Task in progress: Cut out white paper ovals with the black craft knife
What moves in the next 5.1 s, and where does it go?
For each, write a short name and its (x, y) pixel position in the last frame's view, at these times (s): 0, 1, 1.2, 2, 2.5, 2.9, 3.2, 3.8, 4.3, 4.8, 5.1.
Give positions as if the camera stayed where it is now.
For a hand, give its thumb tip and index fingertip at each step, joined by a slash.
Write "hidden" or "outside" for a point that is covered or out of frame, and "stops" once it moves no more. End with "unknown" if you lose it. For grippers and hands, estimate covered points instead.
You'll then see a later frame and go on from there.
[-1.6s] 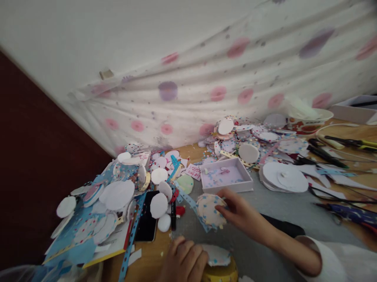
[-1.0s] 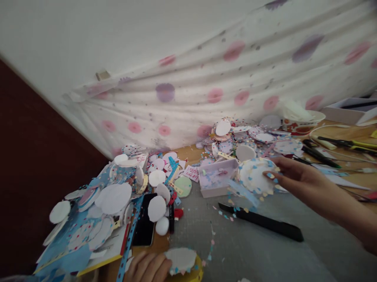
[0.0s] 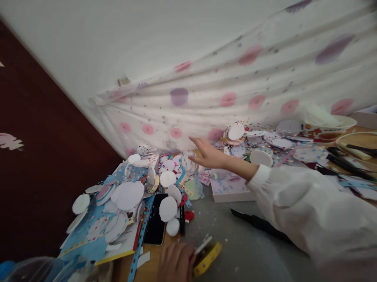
round yellow paper box: hidden (238, 228) (228, 217) (222, 224) (223, 239) (223, 241) (219, 241) (224, 243) (233, 237) (239, 225) (235, 232)
right hand: (188, 152)/(185, 142) (245, 224)/(248, 222) (247, 231)/(242, 231) (243, 235)/(225, 215) (246, 217)/(238, 219) (251, 218)/(242, 221) (250, 216)/(244, 222) (238, 224)/(228, 226) (245, 239)/(232, 240) (248, 226)/(239, 227) (242, 231)/(232, 216)

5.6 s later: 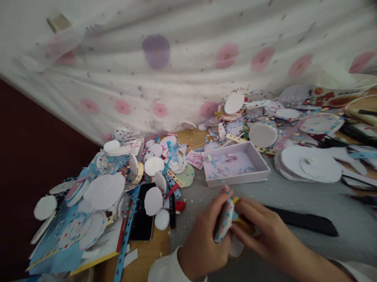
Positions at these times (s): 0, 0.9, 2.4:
round yellow paper box: (239, 225) (239, 226) (233, 244)
left hand: (231, 230)/(234, 194) (260, 250)/(232, 197) (254, 241)/(240, 225)
right hand: (232, 223)/(234, 225) (242, 218)/(230, 230) (237, 216)/(246, 233)

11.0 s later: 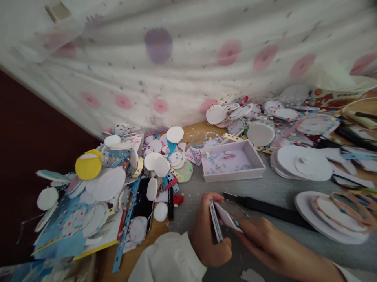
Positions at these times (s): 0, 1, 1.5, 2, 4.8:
black craft knife: (270, 210) (270, 210) (270, 210) (270, 210) (252, 249)
layered white paper ovals: (216, 222) (207, 226) (209, 222) (211, 230) (218, 231)
small paper disc with red and blue dots: (228, 218) (252, 217) (195, 196) (149, 178) (149, 178)
small pink and white paper piece: hidden (209, 218) (209, 216) hidden (217, 220)
left hand: (229, 244)/(223, 202) (201, 224)/(207, 199) (197, 202)/(211, 198) (200, 209)/(215, 199) (206, 211)/(214, 206)
right hand: (239, 234)/(225, 233) (257, 213)/(244, 206) (193, 190)/(178, 182) (213, 222)/(219, 222) (270, 263)/(254, 247)

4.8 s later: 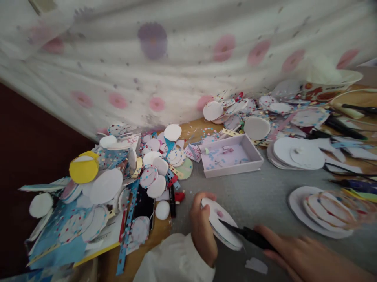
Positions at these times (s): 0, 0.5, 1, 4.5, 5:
layered white paper ovals: (221, 223) (238, 233) (226, 224) (242, 226) (243, 229)
small pink and white paper piece: (220, 213) (232, 222) (224, 215) (239, 217) (241, 220)
left hand: (208, 205)/(215, 200) (229, 221)/(230, 200) (209, 204)/(218, 190) (253, 240)/(230, 207) (262, 250)/(234, 213)

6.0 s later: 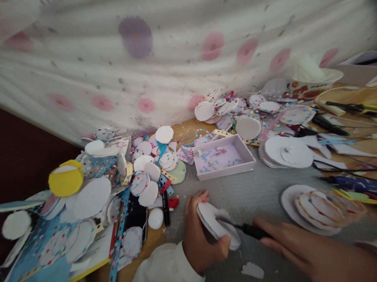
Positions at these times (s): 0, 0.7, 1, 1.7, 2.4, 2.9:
black craft knife: (254, 231) (257, 218) (287, 229) stops
layered white paper ovals: (219, 225) (220, 241) outside (104, 276) hidden hidden
small pink and white paper piece: (223, 215) (221, 225) (263, 266) (259, 202) hidden hidden
left hand: (227, 237)/(210, 200) (247, 277)/(206, 212) (224, 280)/(223, 256) (139, 267)/(79, 258) unknown
right hand: (266, 241)/(249, 230) (264, 240)/(252, 216) (270, 264)/(255, 267) (273, 213)/(263, 202) unknown

